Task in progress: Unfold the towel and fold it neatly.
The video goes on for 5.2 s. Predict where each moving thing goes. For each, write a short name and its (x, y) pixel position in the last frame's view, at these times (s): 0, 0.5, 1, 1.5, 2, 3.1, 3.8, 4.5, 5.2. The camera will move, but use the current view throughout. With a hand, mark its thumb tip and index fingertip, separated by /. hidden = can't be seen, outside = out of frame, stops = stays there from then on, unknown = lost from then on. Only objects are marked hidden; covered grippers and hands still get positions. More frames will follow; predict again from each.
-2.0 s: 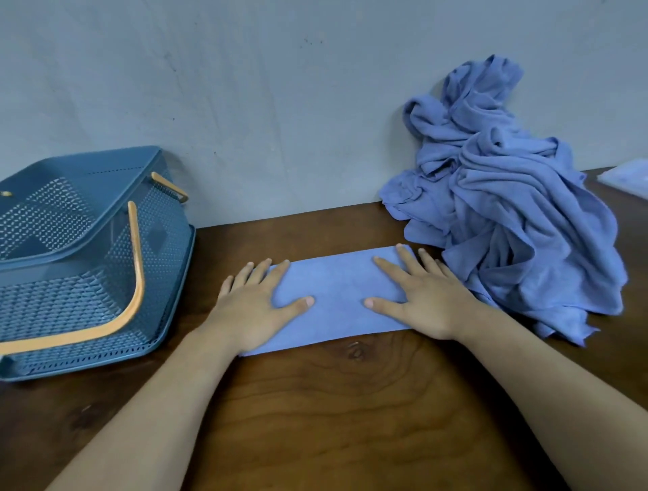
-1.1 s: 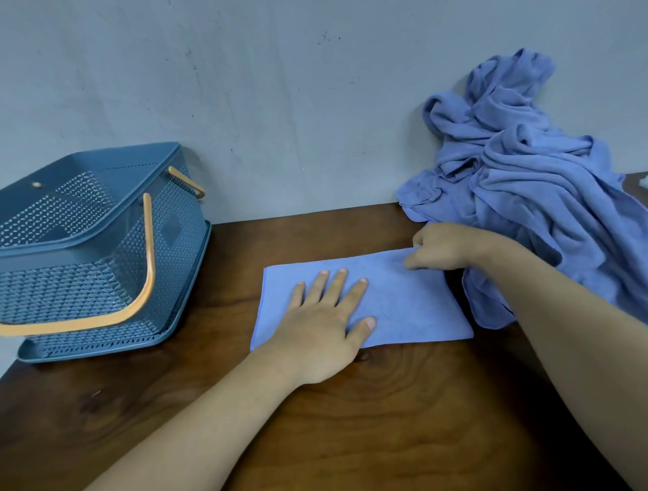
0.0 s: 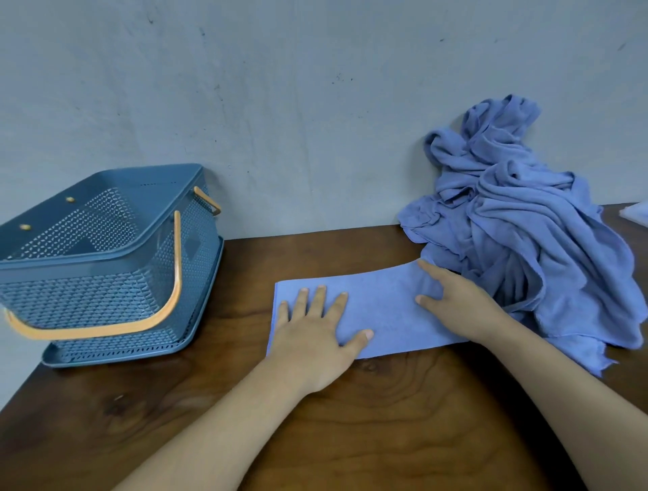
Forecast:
blue microfiber towel: (367, 312) (349, 312) (326, 326) (321, 318) (312, 317) (315, 315) (298, 300) (252, 253) (254, 254)
left hand: (365, 328)/(342, 287) (284, 316)/(281, 291) (268, 320)/(270, 289) (253, 305)/(269, 287) (255, 296)/(268, 296) (301, 311)/(297, 281) (229, 327)/(229, 293) (231, 328)/(228, 290) (316, 330)/(318, 316)
right hand: (419, 297)/(422, 259) (368, 268)/(354, 224) (297, 304)/(292, 259) (317, 263)/(304, 250) (295, 340)/(299, 289) (304, 323)/(311, 282) (285, 339)/(285, 298) (233, 280)/(237, 253) (355, 322)/(351, 288)

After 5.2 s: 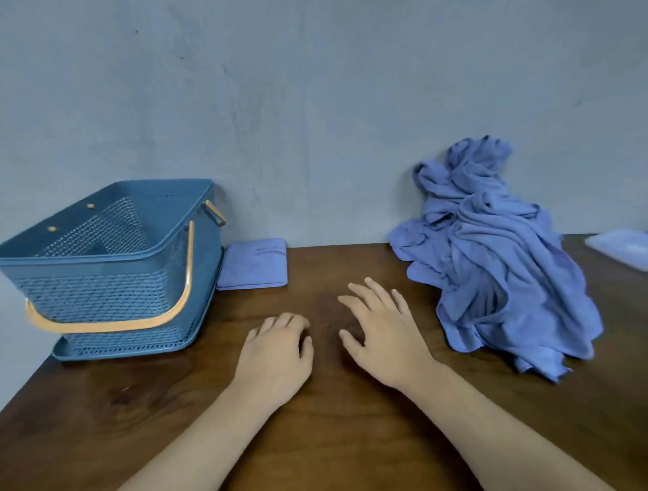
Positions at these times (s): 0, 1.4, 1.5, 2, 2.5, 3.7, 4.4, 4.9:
blue microfiber towel: hidden (400, 337) (400, 337) (379, 342) (403, 354) (382, 376) (384, 352) (380, 358)
left hand: (310, 334)/(312, 322) (277, 285)/(293, 285) (289, 287)/(300, 290) (327, 332)/(335, 310) (318, 308)/(313, 308) (289, 303)/(293, 288) (335, 326)/(337, 313) (342, 310)/(332, 288)
right hand: (346, 328)/(343, 297) (368, 222)/(360, 220) (374, 255)/(365, 254) (375, 328)/(379, 328) (382, 324)/(403, 336) (325, 321)/(316, 319) (380, 311)/(375, 293) (385, 263)/(376, 250)

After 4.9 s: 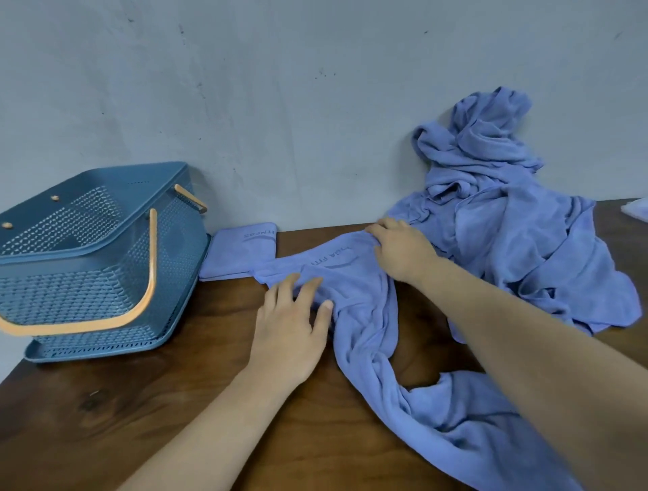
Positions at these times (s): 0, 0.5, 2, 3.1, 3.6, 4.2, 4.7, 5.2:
blue microfiber towel: (370, 354) (370, 348) (389, 339) (378, 338) (395, 344) (362, 314) (345, 316) (342, 306)
left hand: (327, 301)/(318, 276) (338, 310)/(328, 283) (339, 329)/(342, 323) (273, 305)/(268, 309) (335, 310)/(312, 325) (294, 288)/(296, 293) (293, 365)/(287, 324) (291, 306)/(298, 291)
right hand: (381, 244)/(373, 230) (394, 228)/(405, 218) (394, 245)/(405, 247) (429, 311)/(409, 313) (397, 342)/(377, 332) (409, 320)/(406, 320) (429, 309)/(411, 318) (386, 340)/(372, 333)

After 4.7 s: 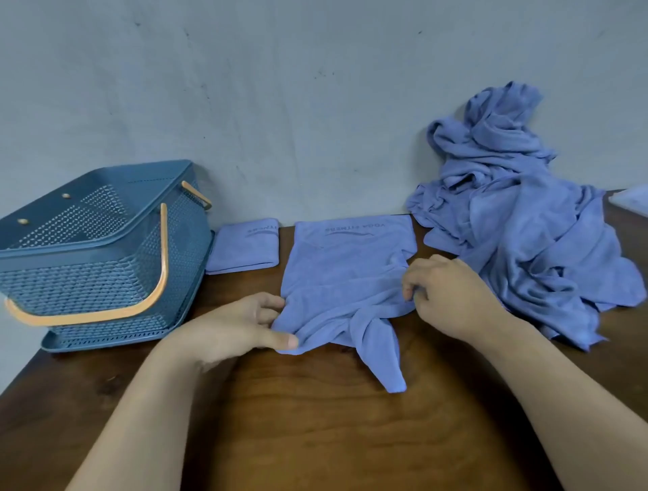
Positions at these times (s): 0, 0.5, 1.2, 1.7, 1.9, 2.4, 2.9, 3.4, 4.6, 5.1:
blue microfiber towel: (349, 299) (347, 290) (350, 310) (343, 311) (346, 305) (354, 295) (367, 311) (364, 305) (375, 361) (377, 366)
left hand: (301, 347)/(292, 312) (297, 293)/(303, 279) (285, 349)/(293, 307) (275, 300)/(255, 300) (279, 296)/(273, 294) (300, 338)/(309, 329) (287, 322)/(302, 326) (300, 292)/(292, 283) (334, 324)/(318, 288) (328, 291)/(316, 269)
right hand: (427, 294)/(411, 302) (387, 323)/(374, 316) (405, 338)/(372, 325) (388, 358)/(384, 358) (405, 290)/(402, 295) (417, 262)/(416, 270) (440, 263)/(437, 268) (420, 280)/(423, 250) (401, 314)/(393, 279) (399, 287)/(392, 265)

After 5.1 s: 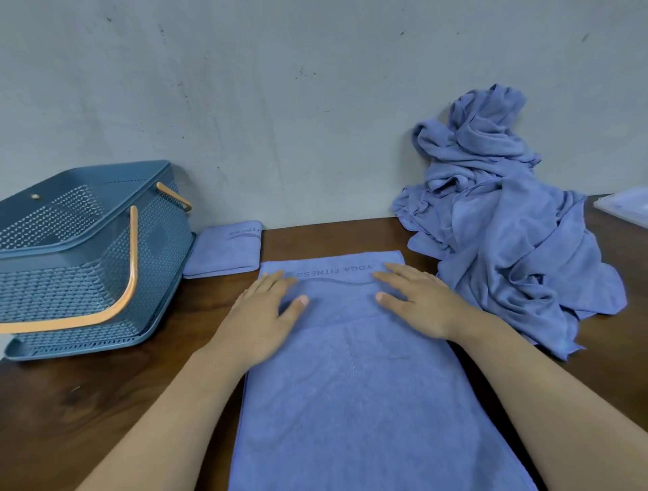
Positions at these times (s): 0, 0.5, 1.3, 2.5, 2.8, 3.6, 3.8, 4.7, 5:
blue microfiber towel: (354, 375) (350, 368) (355, 383) (355, 387) (348, 339) (357, 385) stops
left hand: (304, 297)/(296, 274) (308, 290)/(286, 262) (267, 343)/(266, 343) (256, 323)/(262, 317) (241, 243)/(255, 237) (276, 329)/(275, 311) (266, 311)/(272, 297) (267, 308)/(262, 286) (267, 296)/(264, 278)
right hand: (379, 293)/(373, 270) (362, 292)/(364, 256) (424, 318)/(426, 312) (441, 278)/(427, 288) (427, 219)/(407, 219) (409, 304)/(399, 291) (424, 289)/(407, 284) (416, 292)/(404, 280) (417, 292)/(404, 282)

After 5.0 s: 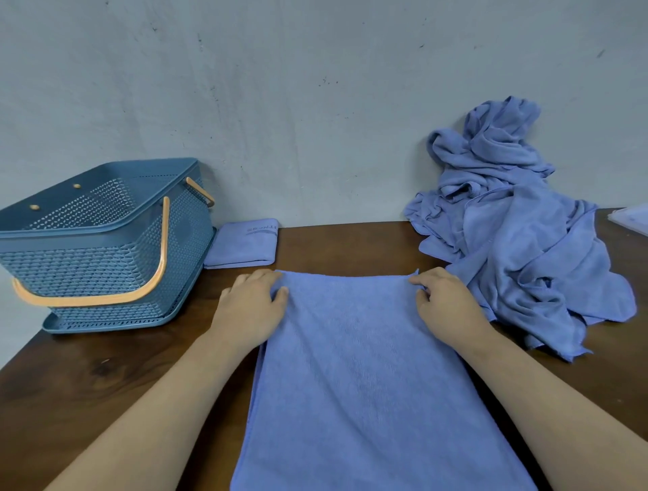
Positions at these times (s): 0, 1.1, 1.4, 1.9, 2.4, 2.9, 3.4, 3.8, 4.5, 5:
blue microfiber towel: (364, 377) (365, 379) (362, 378) (362, 376) (361, 374) (362, 374) (357, 372) (365, 356) (360, 344) (359, 345)
left hand: (282, 287)/(280, 271) (268, 343)/(255, 357) (251, 329)/(245, 346) (276, 293)/(261, 302) (272, 270)/(266, 273) (327, 345)/(311, 301) (325, 307)/(323, 281) (334, 297)/(321, 267) (325, 341)/(318, 299) (367, 386)/(367, 337)
right hand: (426, 292)/(415, 282) (395, 304)/(387, 283) (395, 304)/(387, 283) (395, 304)/(386, 283) (394, 300)/(382, 279) (381, 316)/(378, 283) (322, 355)/(330, 304) (380, 293)/(387, 263) (365, 351)/(363, 301) (375, 378)/(372, 324)

